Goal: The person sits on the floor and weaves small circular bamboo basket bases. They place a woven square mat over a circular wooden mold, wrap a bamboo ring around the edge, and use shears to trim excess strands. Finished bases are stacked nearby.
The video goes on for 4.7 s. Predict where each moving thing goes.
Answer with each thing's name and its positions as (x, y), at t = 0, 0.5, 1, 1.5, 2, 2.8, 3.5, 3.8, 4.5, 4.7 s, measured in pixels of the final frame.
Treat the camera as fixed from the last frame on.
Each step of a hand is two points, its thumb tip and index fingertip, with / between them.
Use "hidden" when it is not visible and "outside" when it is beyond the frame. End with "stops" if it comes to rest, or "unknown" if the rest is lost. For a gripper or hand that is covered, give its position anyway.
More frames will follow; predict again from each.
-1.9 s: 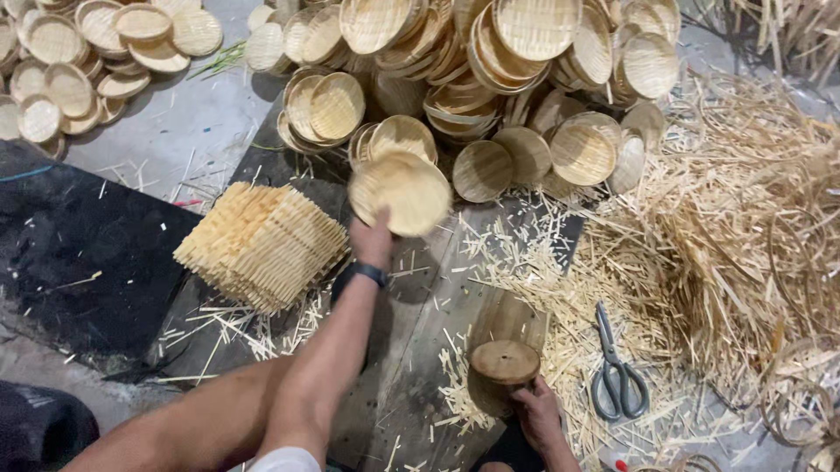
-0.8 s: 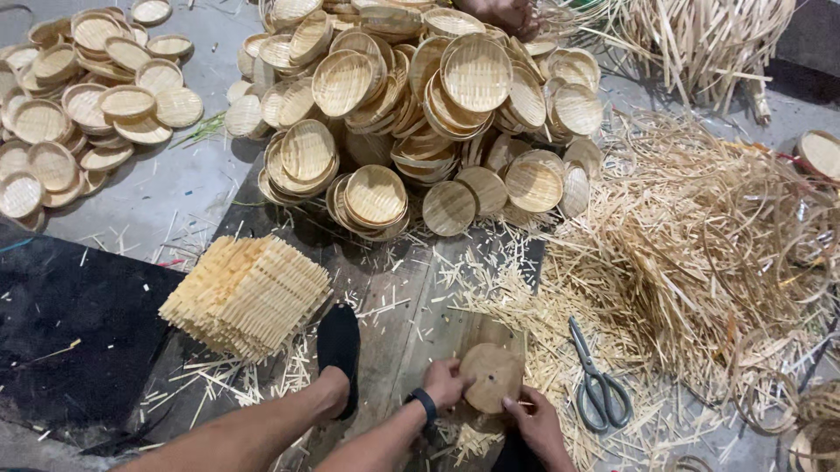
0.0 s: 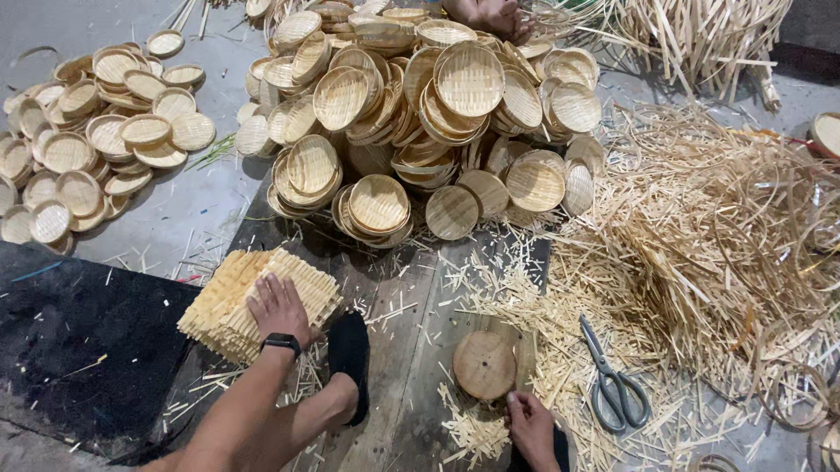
woven bamboo mat: (289, 299) (282, 295) (468, 323) (484, 370) (487, 364) (482, 358) (492, 361) stops
left hand: (315, 332)/(281, 282) (295, 310)/(289, 297) (449, 337)/(463, 330) (453, 364)/(446, 358) (455, 362)/(445, 351) (470, 395)/(465, 394) (493, 409)/(467, 407) (516, 458)/(504, 439) (546, 453)/(535, 435) (593, 428)/(587, 400)
right hand: (509, 395)/(506, 395) (509, 395)/(507, 396) (546, 367)/(524, 369) (513, 386)/(517, 379) (515, 377)/(521, 371) (511, 370)/(516, 365) (663, 418)/(696, 424) (672, 420)/(693, 423) (714, 402)/(716, 402) (680, 407)/(677, 408)

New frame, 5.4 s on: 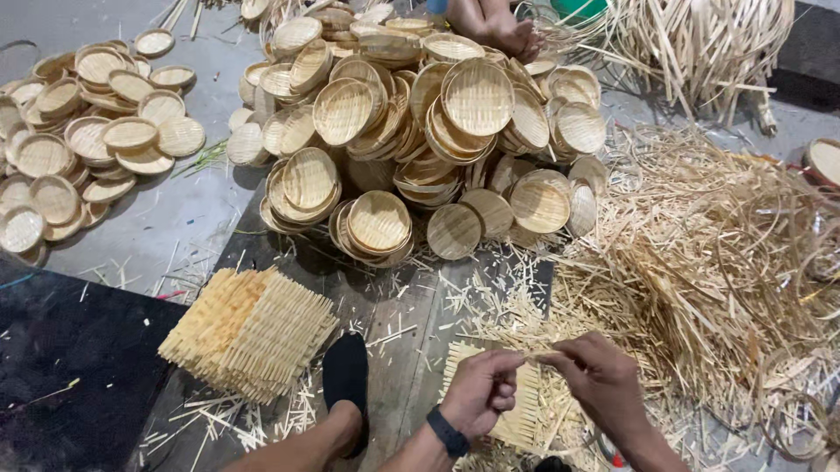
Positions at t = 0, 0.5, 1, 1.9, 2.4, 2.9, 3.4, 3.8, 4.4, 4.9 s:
thin bamboo ring: (535, 387) (530, 428) (515, 369) (511, 343) (507, 334) (489, 363) (486, 363) (485, 372) (492, 390) (494, 398)
left hand: (519, 357)/(516, 363) (520, 323)/(508, 371) (484, 303)/(504, 337) (487, 304)/(477, 321) (470, 310)/(470, 305) (461, 352)/(458, 347) (457, 353)/(454, 345) (451, 363)/(448, 357) (498, 360)/(494, 359) (493, 357)/(487, 359)
right hand: (544, 362)/(547, 350) (526, 383)/(522, 367) (527, 361)/(530, 357) (552, 325)/(562, 357) (546, 341)/(541, 336) (522, 366)/(526, 361) (518, 366)/(523, 365) (518, 379)/(523, 376) (517, 396)/(523, 393) (474, 423)/(468, 438)

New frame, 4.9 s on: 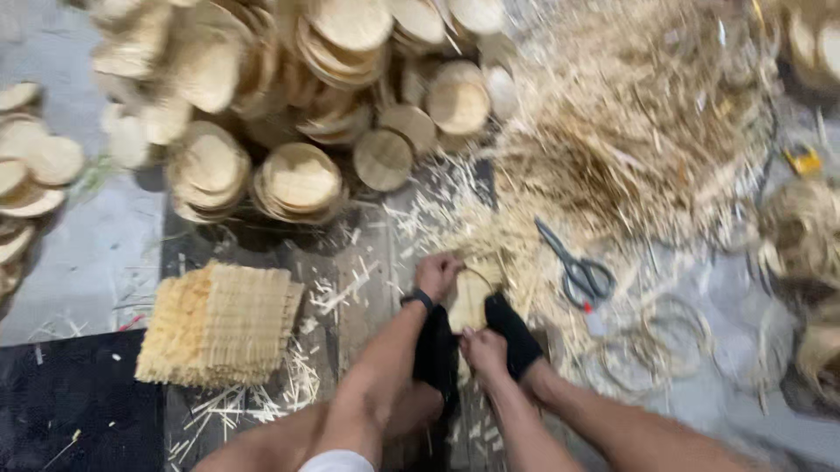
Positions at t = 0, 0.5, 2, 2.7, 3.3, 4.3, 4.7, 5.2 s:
round wooden mold: hidden hidden (461, 287) (473, 301) (472, 298) (482, 282) (482, 283) (478, 289)
woven bamboo mat: (471, 299) (458, 302) (479, 278) (479, 300) (478, 294) (481, 275) (480, 277) (476, 283)
thin bamboo ring: (472, 299) (456, 302) (471, 282) (475, 302) (474, 297) (480, 279) (480, 280) (476, 287)
small glue bottle with red cap: (593, 321) (593, 321) (605, 334) outside outside stops
gray-handled shears: (575, 266) (575, 266) (575, 266) (575, 266) (575, 266) (560, 258) (554, 260) (546, 262)
left hand: (459, 263)/(455, 266) (446, 268)/(440, 276) (460, 299)/(456, 288) (482, 315)/(462, 279) (482, 312)/(454, 278) (500, 296)/(469, 262) (491, 304)/(476, 264) (480, 310)/(478, 273)
right hand: (462, 327)/(461, 342) (474, 283)/(480, 288) (590, 340)/(607, 334) outside outside (544, 310)/(565, 294) (545, 302)/(569, 292) (543, 304)/(565, 286)

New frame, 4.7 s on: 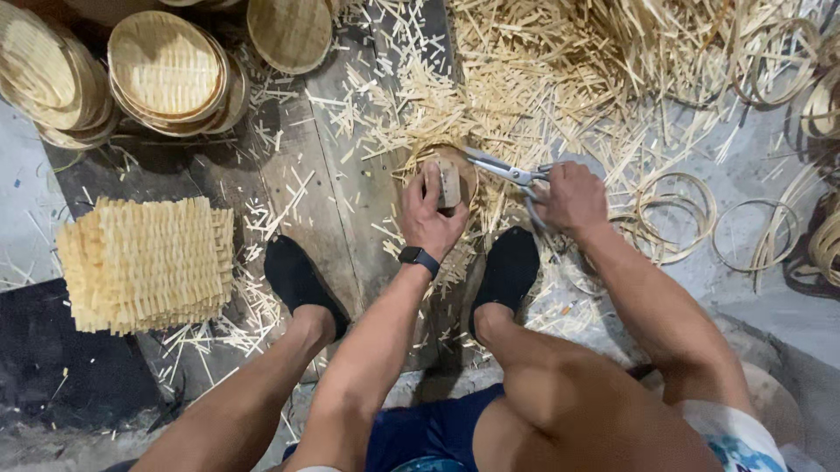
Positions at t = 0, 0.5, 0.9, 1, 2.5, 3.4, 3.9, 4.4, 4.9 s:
round wooden mold: (444, 184) (439, 192) (436, 191) (436, 191) (434, 201) (429, 199) (435, 201) (454, 215) (444, 198)
woven bamboo mat: (441, 177) (436, 185) (434, 186) (435, 186) (435, 198) (429, 198) (433, 201) (456, 201) (445, 203)
thin bamboo ring: (441, 180) (436, 189) (435, 188) (435, 188) (435, 200) (429, 200) (433, 201) (456, 205) (444, 202)
gray-handled shears: (528, 181) (521, 175) (517, 187) (512, 188) (497, 184) (501, 183) (515, 184) (570, 148) (570, 148)
left hand: (456, 206)/(434, 161) (442, 215)/(439, 171) (435, 216)/(430, 170) (434, 216)/(430, 170) (452, 219)/(435, 170) (445, 219)/(445, 184) (448, 232)/(453, 194) (441, 181)/(441, 171) (415, 197)/(425, 192)
right hand: (523, 196)/(555, 182) (521, 197)/(551, 173) (509, 207)/(542, 187) (507, 206)/(541, 188) (515, 200)/(535, 180) (513, 199)/(534, 186) (528, 198)/(542, 188) (484, 197)/(489, 188) (482, 208)/(477, 209)

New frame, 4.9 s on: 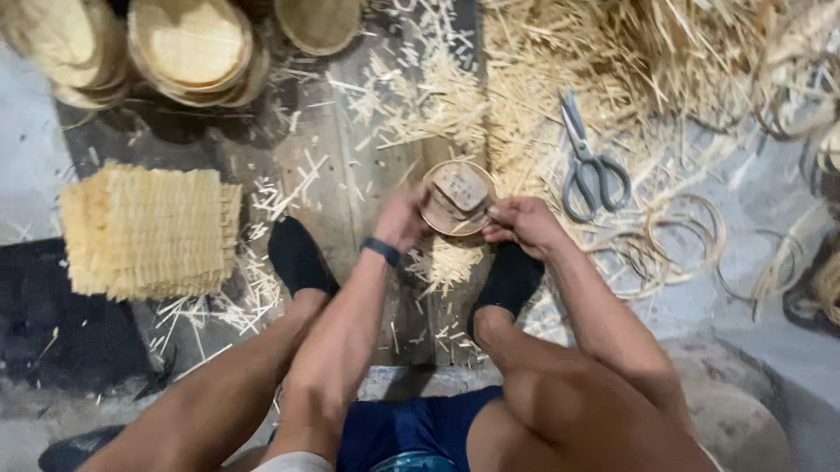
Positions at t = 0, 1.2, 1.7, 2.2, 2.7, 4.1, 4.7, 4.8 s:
round wooden mold: (458, 195) (471, 198) (494, 204) (451, 203) (434, 194) hidden hidden hidden
woven bamboo mat: (458, 201) (447, 192) (357, 48) (326, 8) stops
thin bamboo ring: (458, 199) (447, 192) (357, 48) (326, 8) stops
woven bamboo mat: (164, 229) (164, 229) (164, 229) (164, 229) (129, 237) (435, 200) (449, 216) (449, 216)
thin bamboo ring: hidden hidden hidden (700, 232) (700, 232) (700, 232) (713, 229) (624, 266)
left hand: (429, 191)/(439, 188) (448, 170)/(455, 169) (333, 75)/(359, 75) (430, 190)/(427, 182) (148, 229)/(108, 219) (398, 212)/(391, 205) (375, 195)/(353, 177) (459, 201)/(471, 190)
right hand: (494, 210)/(489, 211) (461, 207)/(472, 196) (511, 202)/(507, 200) (478, 201)/(470, 199) (469, 217)/(468, 225) (479, 204)/(489, 192) (666, 244)/(669, 243) (598, 254)/(604, 254)

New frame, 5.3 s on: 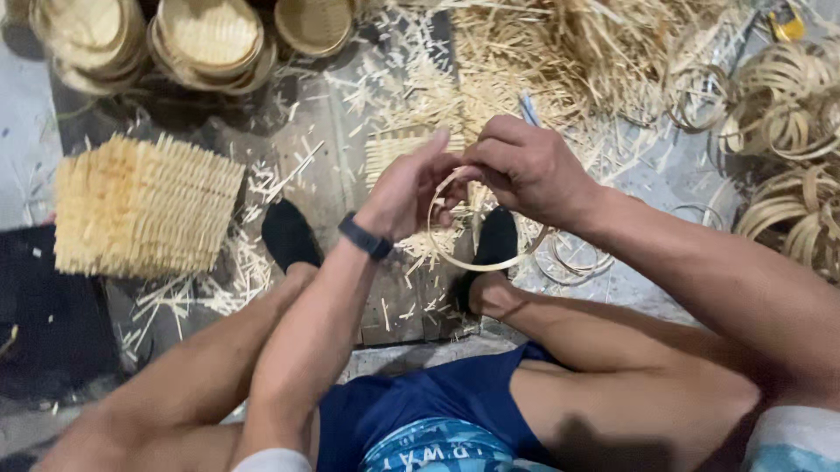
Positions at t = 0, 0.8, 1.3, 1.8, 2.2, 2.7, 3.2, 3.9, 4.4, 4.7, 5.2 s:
thin bamboo ring: (487, 218) (419, 129) (357, 183) (655, 114) hidden hidden hidden hidden hidden hidden hidden
thin bamboo ring: (681, 235) (681, 235) (681, 235) (681, 235) (693, 244) (678, 169) (446, 163) (444, 199) (425, 160) (420, 150) (410, 161)
left hand: (442, 130)/(465, 174) (307, 99)/(396, 106) (270, 135)/(319, 161) (277, 144)/(305, 144) (284, 156)/(291, 160) (402, 115)/(397, 109) (414, 117)/(424, 129) (382, 103)/(405, 156) (382, 111)/(383, 126) (376, 104)/(377, 122) (375, 150)/(370, 148)
right hand: (459, 176)/(465, 161) (411, 215)/(441, 109) (393, 223)/(397, 191) (648, 122)/(658, 113) (676, 241)/(678, 245) (680, 159)/(685, 157) (452, 113)/(459, 92) (409, 147)/(410, 135) (459, 109)/(461, 136) (452, 112)/(448, 130) (441, 141)/(442, 136)

